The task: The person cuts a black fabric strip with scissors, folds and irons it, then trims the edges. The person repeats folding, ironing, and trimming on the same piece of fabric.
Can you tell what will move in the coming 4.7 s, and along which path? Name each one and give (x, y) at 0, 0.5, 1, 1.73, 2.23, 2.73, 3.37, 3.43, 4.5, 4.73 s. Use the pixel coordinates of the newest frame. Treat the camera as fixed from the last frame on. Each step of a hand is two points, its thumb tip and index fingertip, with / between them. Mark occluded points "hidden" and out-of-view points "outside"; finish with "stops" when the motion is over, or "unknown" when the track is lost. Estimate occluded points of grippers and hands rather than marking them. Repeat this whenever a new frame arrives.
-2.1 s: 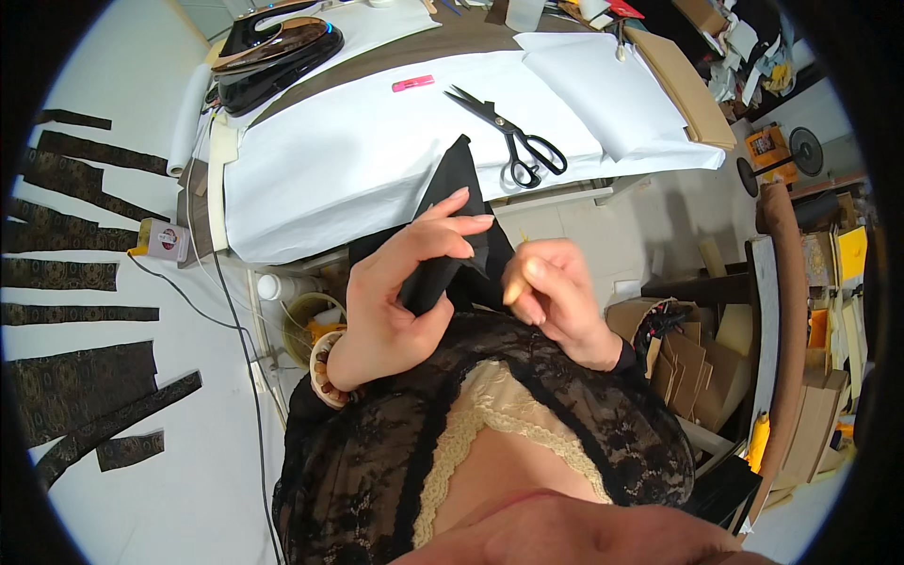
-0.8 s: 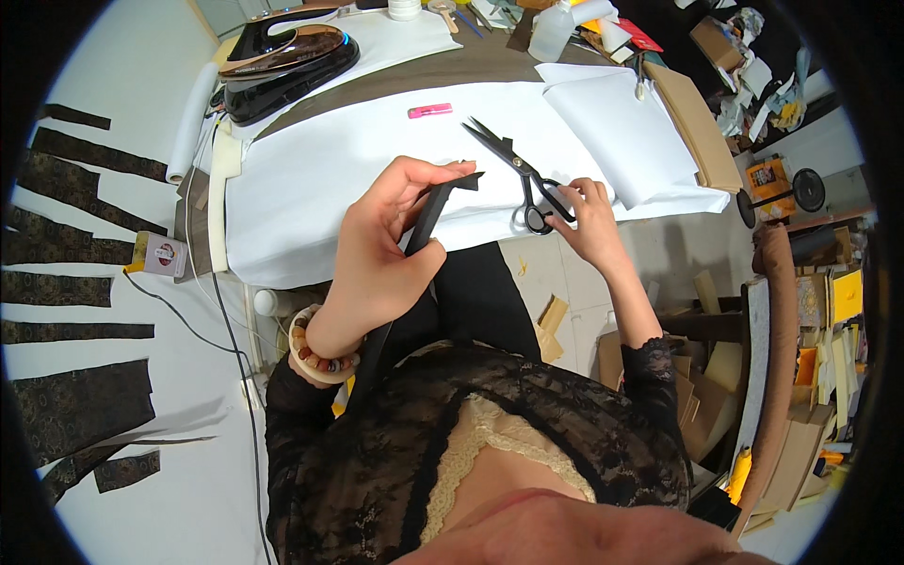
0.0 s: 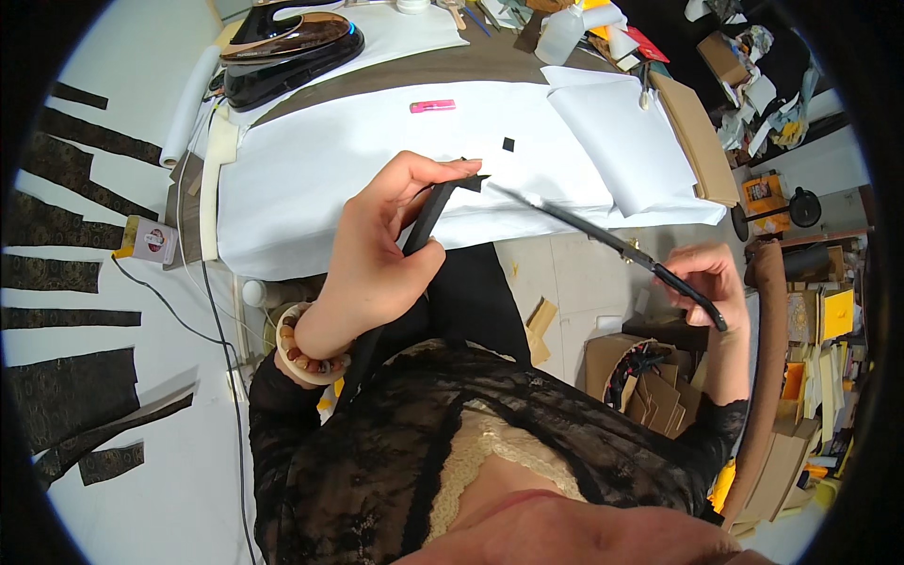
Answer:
black fabric-covered cardboard panel: (421, 230) (423, 233) (427, 236) (426, 235) (432, 245) (447, 222) (449, 223) (449, 223) (449, 224) (445, 229)
black tailor's scissors: (631, 251) (640, 221) (645, 206) (672, 164) (525, 138) (530, 126) stops
left hand: (429, 241)/(462, 182) (429, 242)/(467, 178) (435, 240)/(473, 184) (434, 243)/(468, 180) (433, 240)/(504, 174) (443, 238)/(480, 153) (451, 243)/(471, 146) (449, 244)/(469, 146) (437, 248)/(474, 185) (436, 247)/(473, 191)
right hand: (688, 324)/(661, 274) (711, 291)/(691, 240) (725, 272)/(706, 226) (703, 233)/(694, 199) (547, 180)/(553, 162) (498, 219)/(512, 199) (476, 209)/(483, 199) (475, 209)/(484, 199) (486, 220)/(498, 206) (476, 229)/(490, 213)

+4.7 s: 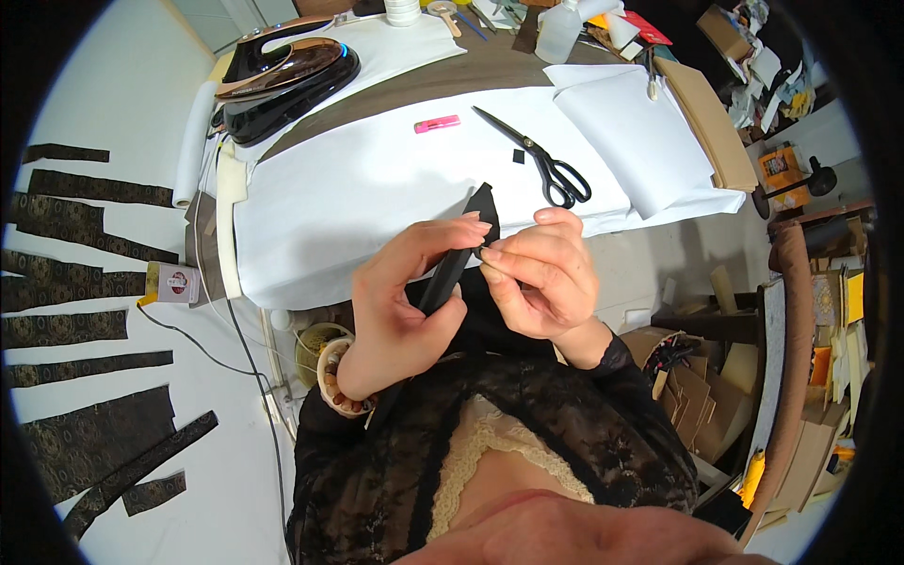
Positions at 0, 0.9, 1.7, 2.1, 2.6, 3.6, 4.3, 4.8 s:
black fabric-covered cardboard panel: (449, 271) (302, 183) (324, 104) (314, 111) (273, 115) (268, 105) (308, 91) (346, 107)
left hand: (442, 287)/(472, 232) (154, 274)/(84, 163) (356, 185)/(302, 112) (359, 187)/(299, 113) (338, 204)/(284, 120) (289, 182)/(305, 117) (360, 211)/(307, 111) (348, 195)/(321, 114)
right hand: (480, 266)/(491, 253) (413, 68)/(411, 21) (306, 185)/(341, 231) (329, 197)/(345, 228) (325, 179)/(344, 219) (319, 154)/(342, 207) (325, 168)/(327, 198) (353, 91)/(333, 152)

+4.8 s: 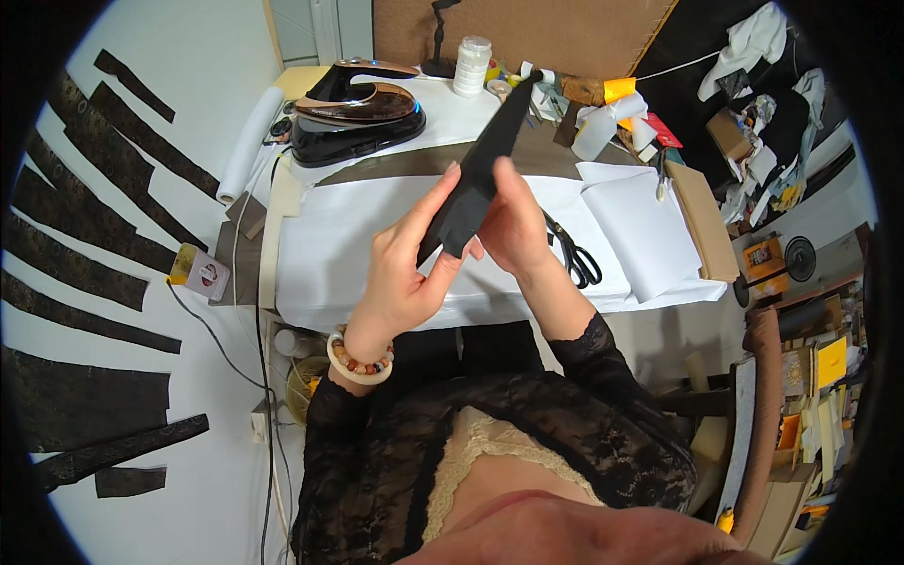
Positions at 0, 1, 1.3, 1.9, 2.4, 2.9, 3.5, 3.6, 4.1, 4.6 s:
black fabric-covered cardboard panel: (477, 177) (452, 207) (467, 245) (487, 228) (430, 185) (414, 181) (423, 191) (424, 193) (419, 198) (413, 200)
black tailor's scissors: (559, 236) (559, 236) (559, 236) (555, 228) (556, 227) (550, 298) (545, 291) stops
left hand: (456, 244)/(454, 174) (314, 267)/(310, 242) (413, 78)/(475, 116) (410, 90)/(424, 128) (402, 151)/(395, 162) (383, 129)/(371, 140) (396, 131)/(380, 149) (396, 130)/(381, 149) (383, 146)/(373, 157) (374, 148)/(366, 156)
right hand: (490, 168)/(456, 208) (532, 167)/(519, 141) (487, 171)/(470, 140) (576, 252)/(575, 239) (573, 266)/(577, 257) (613, 352)/(571, 323) (608, 353)/(564, 314) (611, 355)/(566, 318) (610, 351)/(573, 321) (592, 367)/(572, 323)

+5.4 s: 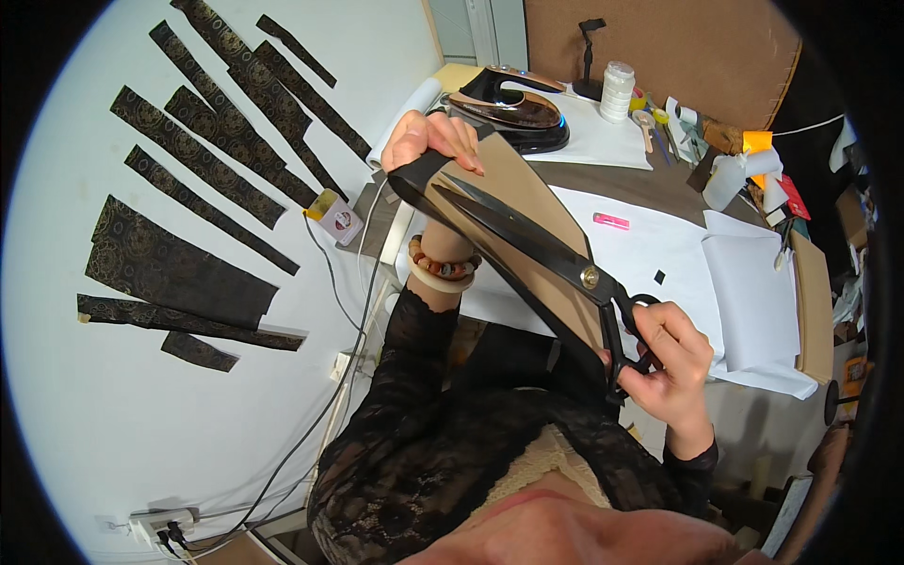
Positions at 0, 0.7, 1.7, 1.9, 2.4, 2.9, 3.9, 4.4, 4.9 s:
black fabric-covered cardboard panel: (523, 226) (515, 244) (451, 299) (469, 318) (472, 313) (493, 300) (530, 333) (549, 340) (544, 337)
black tailor's scissors: (590, 277) (588, 274) (674, 264) (673, 298) (675, 252) (679, 275) (640, 348) (673, 340) (678, 316)
left hand: (411, 122)/(439, 151) (414, 136)/(440, 165) (555, 226)/(538, 253) (569, 258)/(558, 285) (539, 220)/(535, 252) (574, 231)/(562, 260) (507, 221)/(514, 215) (611, 269)/(609, 266) (604, 288)/(611, 285)
right hand: (613, 351)/(634, 311) (628, 356)/(633, 310) (706, 323)/(722, 284) (705, 347)/(717, 313) (683, 300)/(695, 285) (694, 317)/(705, 287) (594, 373)/(613, 372) (683, 378)/(695, 357) (702, 352)/(710, 320)

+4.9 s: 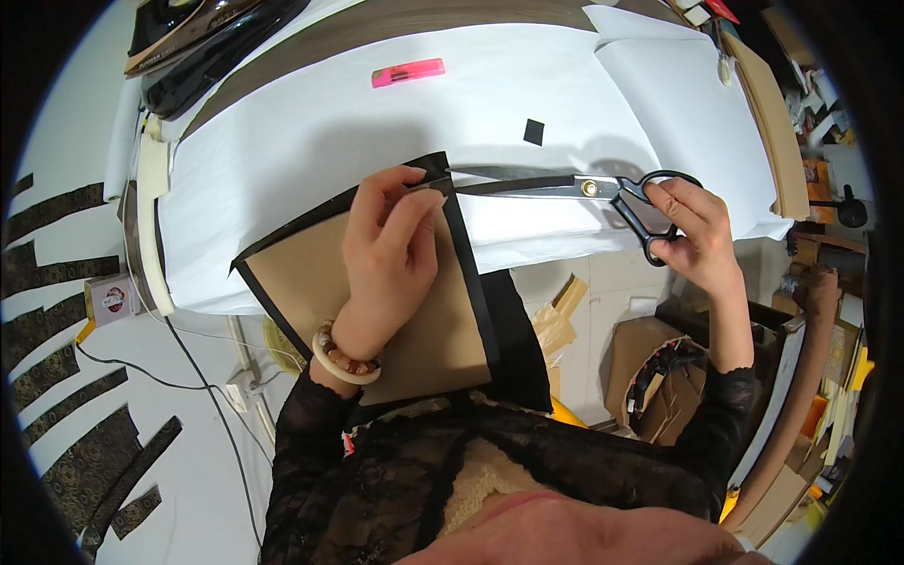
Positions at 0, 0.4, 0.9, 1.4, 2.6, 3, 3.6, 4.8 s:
black tailor's scissors: (589, 188) (574, 164) (575, 159) (575, 157) (571, 159) (654, 139) (660, 168) (569, 108)
small black fabric scrap: hidden hidden hidden hidden (452, 203) (493, 206) hidden hidden
left hand: (426, 204)/(435, 195) (431, 212)/(441, 206) (429, 219)/(441, 210) (428, 220)/(443, 211) (428, 222)/(443, 212) (486, 207)/(480, 202) (534, 129)/(529, 108) (264, 349)/(264, 348)
right hand: (647, 239)/(650, 187) (638, 203)/(632, 148) (633, 199)/(628, 142) (631, 190)/(626, 139) (635, 183)/(623, 139) (664, 199)/(677, 173) (642, 232)/(657, 208) (602, 161)/(606, 131)

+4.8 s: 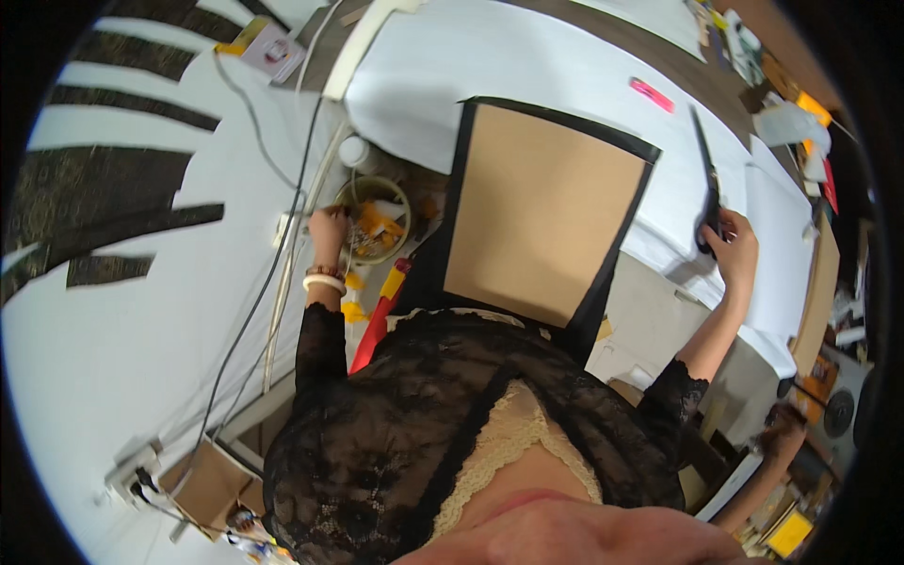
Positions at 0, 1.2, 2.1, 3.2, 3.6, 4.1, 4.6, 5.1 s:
black fabric-covered cardboard panel: (537, 212) (553, 210) (545, 265) (783, 122) (615, 49) (477, 85) (504, 123) (545, 208)
black and copper iron: outside outside outside hidden hidden outside outside (675, 165)
left hand: (343, 204)/(341, 205) (617, 169)/(630, 114) (604, 263)/(630, 210) unknown
right hand: (712, 228)/(723, 213) (642, 178)/(645, 185) (637, 259)/(637, 246) unknown

